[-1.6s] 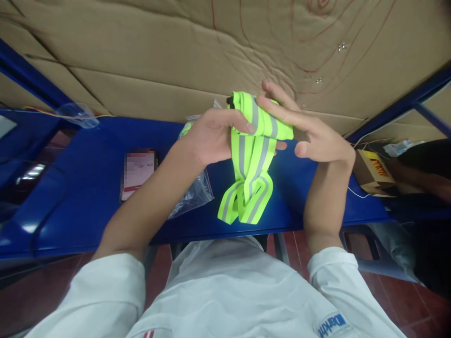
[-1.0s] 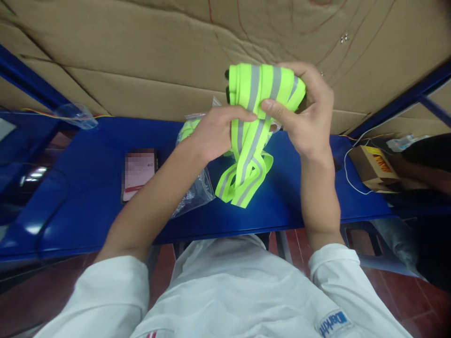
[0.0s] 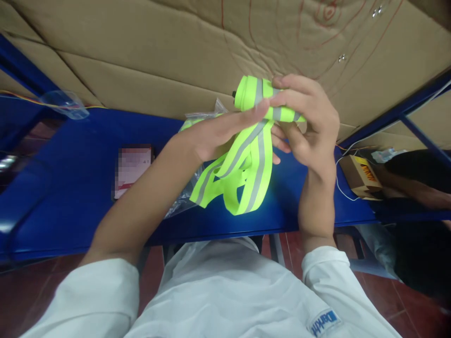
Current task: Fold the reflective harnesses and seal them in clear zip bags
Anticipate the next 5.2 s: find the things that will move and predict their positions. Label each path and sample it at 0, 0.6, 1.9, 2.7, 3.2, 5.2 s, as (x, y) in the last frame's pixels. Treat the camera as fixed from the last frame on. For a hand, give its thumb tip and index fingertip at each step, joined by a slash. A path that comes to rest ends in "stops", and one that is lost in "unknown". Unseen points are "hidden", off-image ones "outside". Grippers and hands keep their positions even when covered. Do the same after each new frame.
neon green reflective harness: (252, 127) (264, 121) (265, 123) (261, 108) (249, 97) (301, 102)
left hand: (281, 96)/(290, 133) (281, 132)/(285, 126) (257, 136)/(271, 125) (259, 128)/(272, 108) (258, 116)/(261, 96) unknown
right hand: (286, 124)/(264, 107) (279, 126)/(270, 110) (274, 122)/(270, 100) (271, 114)/(264, 92) (276, 110)/(266, 84) (287, 127)/(272, 78)

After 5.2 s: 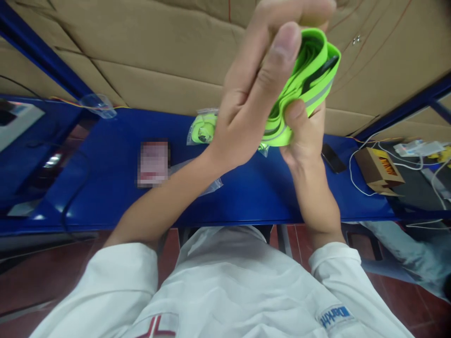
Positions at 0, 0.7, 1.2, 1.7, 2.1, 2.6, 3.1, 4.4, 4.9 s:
neon green reflective harness: (303, 84) (249, 170) (250, 177) (249, 179) (249, 173) (246, 173) (247, 175) (224, 179) (233, 180)
clear zip bag: (201, 180) (204, 173) (218, 175) (220, 177) (221, 175) (218, 174) (218, 176) (229, 178) (234, 174)
right hand: (287, 108)/(276, 63) (245, 169)/(244, 160) (243, 177)/(246, 173) (244, 178)/(249, 171) (252, 170)/(251, 163) (246, 169)/(247, 162) (250, 175)/(247, 163) (252, 167)/(246, 164) (255, 163)/(255, 151)

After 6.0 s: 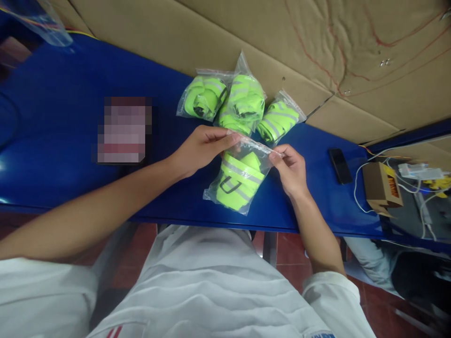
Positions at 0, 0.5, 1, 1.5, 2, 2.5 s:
neon green reflective harness: (240, 181) (241, 187) (241, 190) (238, 197) (242, 193) (241, 188)
clear zip bag: (240, 176) (241, 182) (241, 186) (237, 194) (241, 190) (241, 183)
left hand: (245, 136)/(244, 143) (250, 146)/(248, 150) (252, 157)/(247, 158) (253, 165)/(249, 165) (251, 152)/(253, 159) (246, 140)/(247, 157)
right hand: (270, 153)/(271, 158) (263, 157)/(264, 162) (257, 161)/(260, 165) (251, 165)/(253, 168) (261, 163)/(260, 163) (266, 159)/(264, 159)

